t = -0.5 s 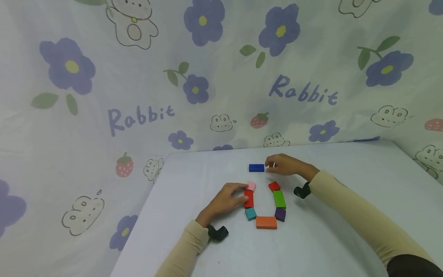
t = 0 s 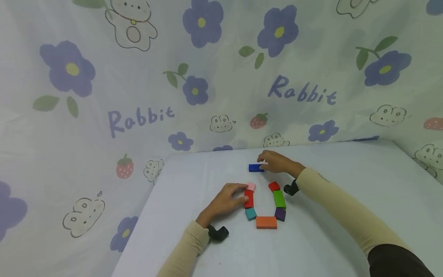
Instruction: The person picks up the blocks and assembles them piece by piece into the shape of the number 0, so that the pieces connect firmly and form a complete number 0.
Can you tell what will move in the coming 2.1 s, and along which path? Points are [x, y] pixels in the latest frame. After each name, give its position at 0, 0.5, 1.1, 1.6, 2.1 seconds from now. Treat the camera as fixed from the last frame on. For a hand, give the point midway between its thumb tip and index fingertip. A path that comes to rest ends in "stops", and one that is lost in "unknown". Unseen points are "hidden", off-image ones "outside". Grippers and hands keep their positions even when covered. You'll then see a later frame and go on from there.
blue rectangular block: [256, 168] [255, 168] [255, 168] [259, 176] [260, 181]
right hand: [252, 167] [248, 170] [249, 171] [253, 178] [254, 183]

